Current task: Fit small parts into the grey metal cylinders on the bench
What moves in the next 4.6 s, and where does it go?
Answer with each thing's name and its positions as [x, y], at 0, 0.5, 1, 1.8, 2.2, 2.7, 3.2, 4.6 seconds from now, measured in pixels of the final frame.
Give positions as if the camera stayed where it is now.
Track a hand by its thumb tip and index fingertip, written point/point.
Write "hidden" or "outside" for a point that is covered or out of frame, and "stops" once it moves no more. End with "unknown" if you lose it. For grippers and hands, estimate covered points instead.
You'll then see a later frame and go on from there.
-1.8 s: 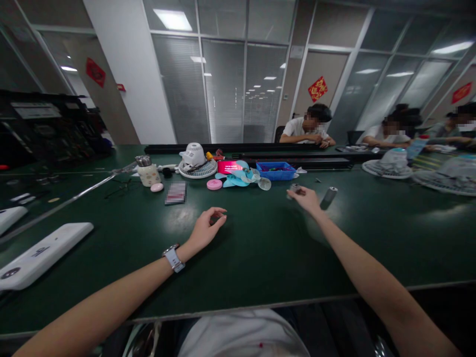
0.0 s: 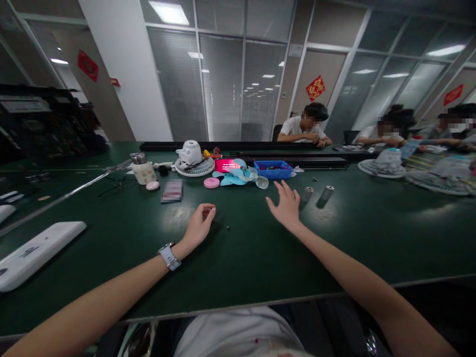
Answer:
grey metal cylinder: [307, 193] [307, 193] [307, 193] [310, 191] [277, 195] [237, 224] [281, 192] [304, 194]
left hand: [215, 208]/[214, 207] [216, 210]/[215, 208] [216, 210]/[216, 209] [217, 211]/[217, 210] [226, 216]/[226, 209] [236, 219]/[239, 217] [228, 225]/[230, 220] [213, 219]/[214, 208]
right hand: [271, 197]/[279, 182] [239, 225]/[231, 225] [314, 185]/[312, 182] [306, 188]/[309, 185] [270, 200]/[273, 196] [230, 235]/[232, 227] [273, 196]/[275, 194] [307, 184]/[304, 180]

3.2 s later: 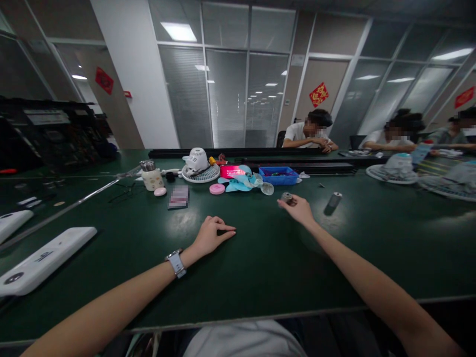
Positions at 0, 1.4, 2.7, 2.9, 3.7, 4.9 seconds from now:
grey metal cylinder: [287, 199] [311, 201] [293, 200] [249, 223] [271, 205] [313, 202]
left hand: [234, 233]/[235, 228] [219, 226]/[220, 215] [226, 225]/[226, 215] [236, 228]/[239, 219] [234, 232]/[234, 227] [213, 225]/[222, 229]
right hand: [278, 203]/[281, 201] [313, 191]/[310, 187] [285, 204]/[290, 198] [245, 231]/[245, 213] [266, 211]/[272, 194] [258, 218]/[255, 217]

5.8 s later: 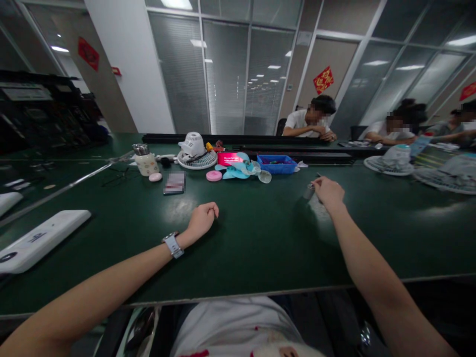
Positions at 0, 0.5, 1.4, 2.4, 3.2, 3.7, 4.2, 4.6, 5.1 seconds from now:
grey metal cylinder: [309, 190] [312, 189] [237, 217] hidden hidden [308, 190] stops
left hand: [211, 212]/[216, 218] [211, 213]/[216, 218] [234, 207]/[236, 204] [212, 208]/[224, 205] [209, 210]/[219, 209] stops
right hand: [314, 182]/[315, 184] [303, 190]/[312, 188] [230, 227]/[234, 219] [289, 186]/[301, 173] [286, 188]/[281, 184] [314, 183]/[311, 179] [313, 183]/[311, 180] [312, 184]/[312, 180] [305, 190]/[308, 188]

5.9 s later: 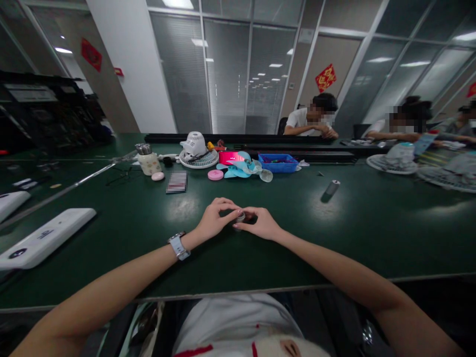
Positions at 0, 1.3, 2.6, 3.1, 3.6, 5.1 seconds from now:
grey metal cylinder: [240, 216] hidden [307, 189] [307, 189] [256, 204] [309, 188]
left hand: [239, 211]/[241, 209] [223, 204]/[225, 203] [224, 206]/[224, 205] [223, 206]/[225, 205] [233, 210]/[234, 203] [218, 200]/[215, 207]
right hand: [236, 227]/[235, 216] [278, 188]/[285, 176] [310, 182]/[311, 182] [305, 185]/[309, 185] [254, 206]/[255, 198] [295, 184]/[310, 177]

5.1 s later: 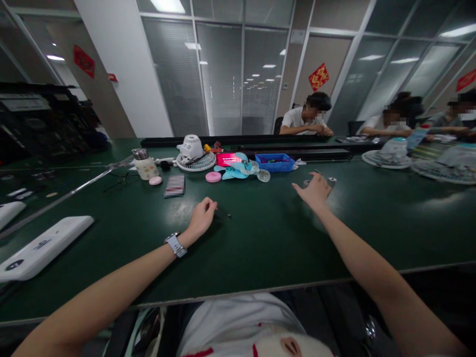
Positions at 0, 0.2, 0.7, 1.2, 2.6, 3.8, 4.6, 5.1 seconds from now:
grey metal cylinder: [306, 184] [306, 184] [306, 184] [306, 184] [242, 212] [310, 184] [307, 187] [307, 187]
left hand: [216, 202]/[214, 210] [214, 203]/[212, 209] [214, 204]/[212, 209] [214, 206]/[213, 209] [235, 214]/[238, 207] [219, 207]/[226, 203] [212, 211]/[219, 214] [212, 213]/[220, 216]
right hand: [292, 183]/[307, 176] [250, 206]/[247, 194] [254, 207]/[246, 206] [311, 180]/[306, 177] [238, 219]/[237, 197] [305, 184]/[310, 177] [252, 210]/[239, 210] [315, 179]/[309, 177]

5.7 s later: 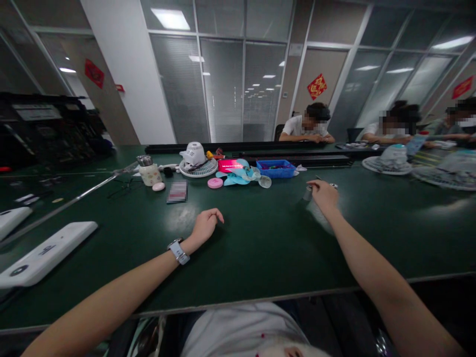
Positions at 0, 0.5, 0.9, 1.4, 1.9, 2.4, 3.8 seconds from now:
grey metal cylinder: [308, 192] [308, 192] [305, 190] [241, 223] [237, 225] [306, 191] [302, 193]
left hand: [215, 219]/[222, 223] [215, 219]/[222, 223] [217, 220]/[223, 223] [239, 221]/[243, 216] [232, 212]/[233, 210] [234, 220]/[234, 214] [221, 208]/[223, 209]
right hand: [314, 185]/[308, 183] [311, 185]/[309, 182] [295, 191]/[300, 187] [234, 236]/[234, 208] [234, 238]/[232, 210] [300, 190]/[306, 181] [305, 185]/[297, 181]

